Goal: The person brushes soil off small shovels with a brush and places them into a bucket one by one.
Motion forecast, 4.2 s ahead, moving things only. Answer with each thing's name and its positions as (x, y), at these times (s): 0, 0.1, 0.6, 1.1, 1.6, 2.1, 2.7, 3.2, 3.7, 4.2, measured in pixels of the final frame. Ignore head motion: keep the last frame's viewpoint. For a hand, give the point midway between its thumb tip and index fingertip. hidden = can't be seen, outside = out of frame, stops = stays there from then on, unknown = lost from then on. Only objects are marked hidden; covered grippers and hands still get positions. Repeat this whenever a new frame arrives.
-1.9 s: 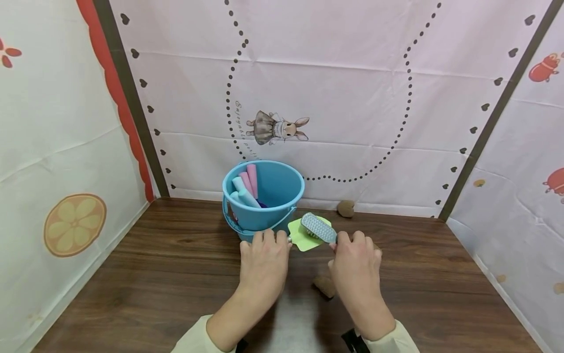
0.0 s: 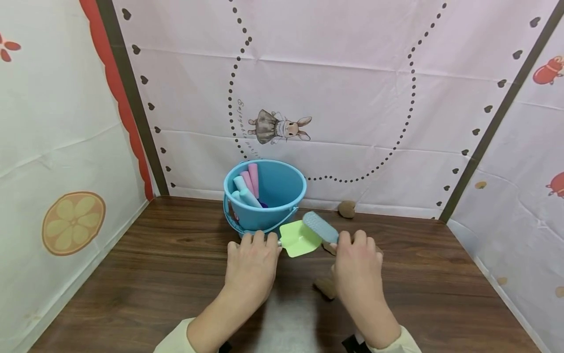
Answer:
green shovel with wooden handle: (299, 238) (299, 243) (302, 238) (301, 242) (308, 231) (304, 236) (310, 239) (310, 235) (308, 225) (308, 231)
blue-gray cleaning brush: (321, 227) (308, 233) (334, 224) (316, 232) (298, 240) (342, 219) (340, 212) (339, 210) (294, 239) (331, 217)
left hand: (266, 249) (266, 249) (267, 249) (268, 248) (267, 249) (268, 247) (278, 256) (286, 259) (284, 252) (284, 252)
right hand: (325, 246) (314, 251) (334, 243) (320, 249) (306, 256) (343, 237) (342, 232) (341, 232) (303, 254) (330, 238)

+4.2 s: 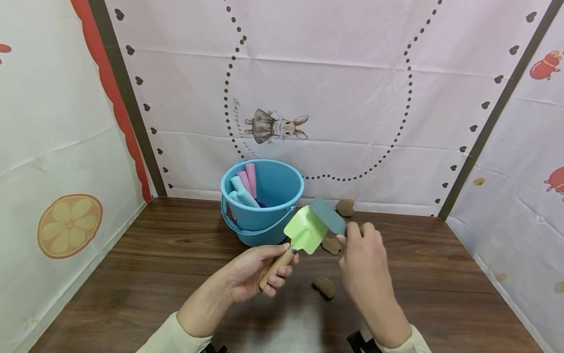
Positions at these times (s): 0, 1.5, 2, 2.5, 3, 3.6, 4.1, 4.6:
green shovel with wooden handle: (305, 230) (307, 222) (307, 233) (305, 233) (309, 234) (308, 232) (302, 213) (274, 190)
blue-gray cleaning brush: (328, 216) (302, 232) (329, 216) (328, 217) (347, 210) (347, 209) (350, 207) (356, 206)
left hand: (282, 252) (278, 252) (280, 255) (278, 255) (281, 258) (282, 257) (266, 233) (239, 188)
right hand: (328, 237) (313, 247) (331, 236) (332, 237) (349, 231) (349, 231) (352, 228) (358, 223)

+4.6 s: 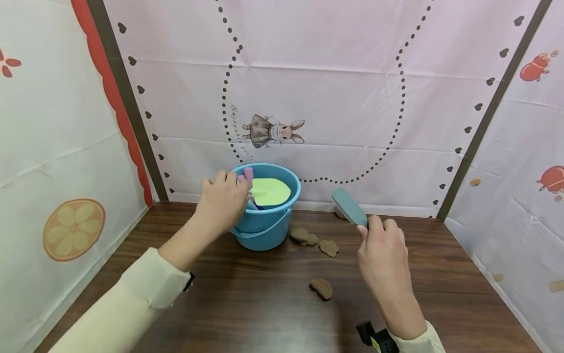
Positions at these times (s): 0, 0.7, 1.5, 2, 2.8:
green shovel with wooden handle: (270, 192) (263, 199) (264, 208) stops
left hand: (237, 191) (240, 188) (245, 190) (251, 182) (261, 234)
right hand: (351, 224) (350, 226) (349, 227) (348, 229) (344, 234)

